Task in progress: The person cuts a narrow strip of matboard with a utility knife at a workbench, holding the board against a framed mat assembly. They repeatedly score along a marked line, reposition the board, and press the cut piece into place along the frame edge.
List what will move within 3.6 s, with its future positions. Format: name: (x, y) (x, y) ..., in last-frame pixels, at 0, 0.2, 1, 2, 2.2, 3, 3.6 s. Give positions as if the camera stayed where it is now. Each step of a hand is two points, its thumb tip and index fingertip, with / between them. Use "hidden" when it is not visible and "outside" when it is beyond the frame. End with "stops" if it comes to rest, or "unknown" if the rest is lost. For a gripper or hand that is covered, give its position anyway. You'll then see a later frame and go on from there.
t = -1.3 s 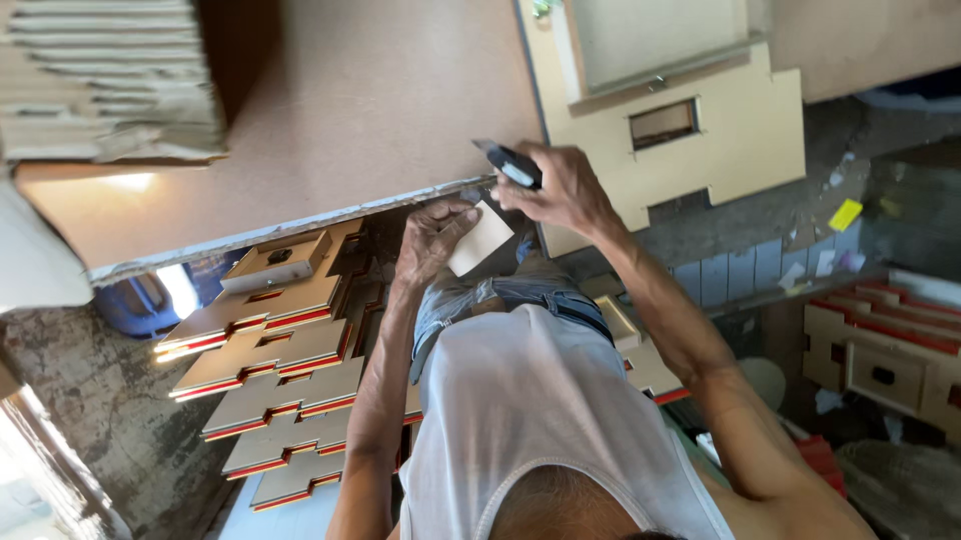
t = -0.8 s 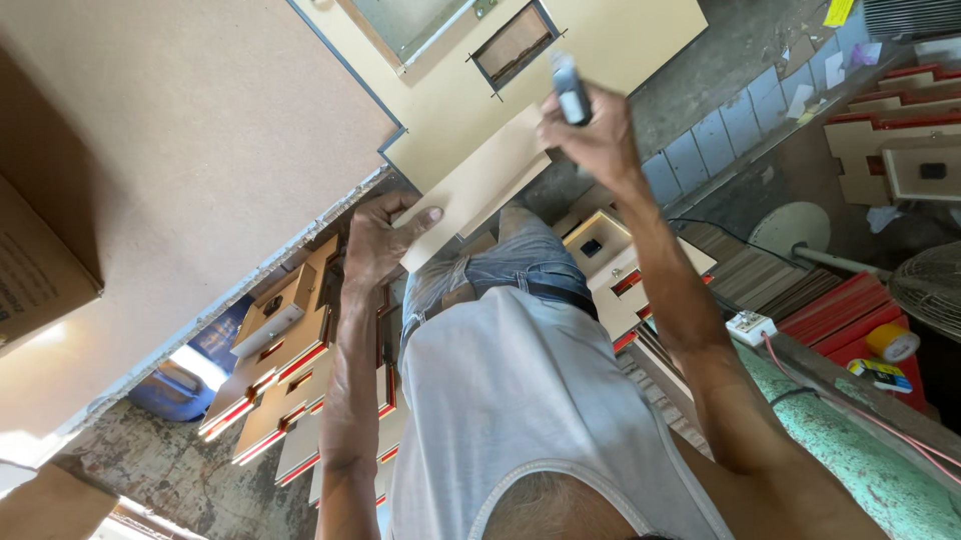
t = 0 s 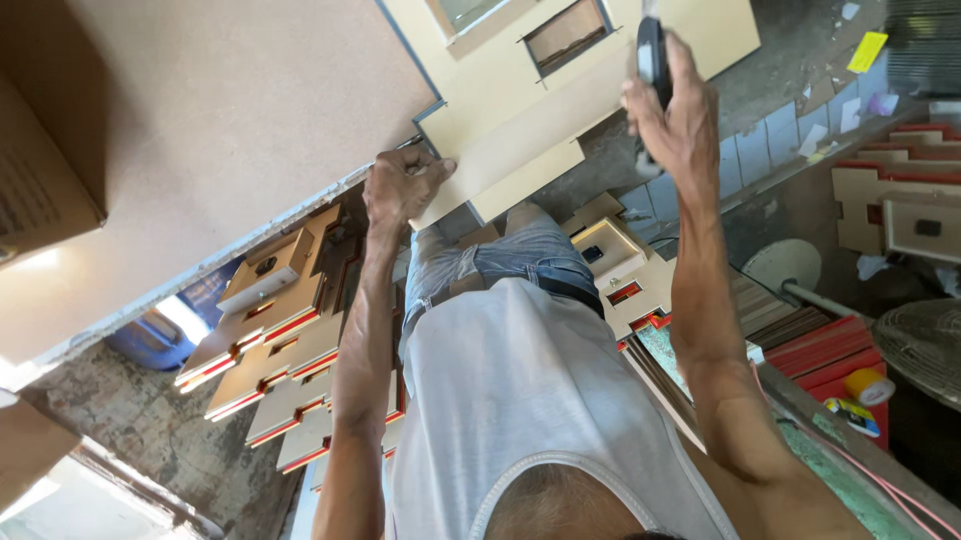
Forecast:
black utility knife: (652, 63) (504, 183) (572, 197) (128, 169) outside (687, 33) (688, 22)
narrow beige matboard strip: (533, 133) (545, 120) (545, 126) (368, 242) (385, 233) (528, 142) (536, 130)
left hand: (450, 163)/(439, 173) (459, 160)/(445, 169) (464, 159)/(451, 162) (341, 217)/(351, 224) (360, 211)/(369, 212) (447, 181)/(442, 186) (446, 169)/(433, 182)
right hand: (627, 85)/(650, 31) (507, 197)/(503, 140) (556, 216)/(556, 166) unknown

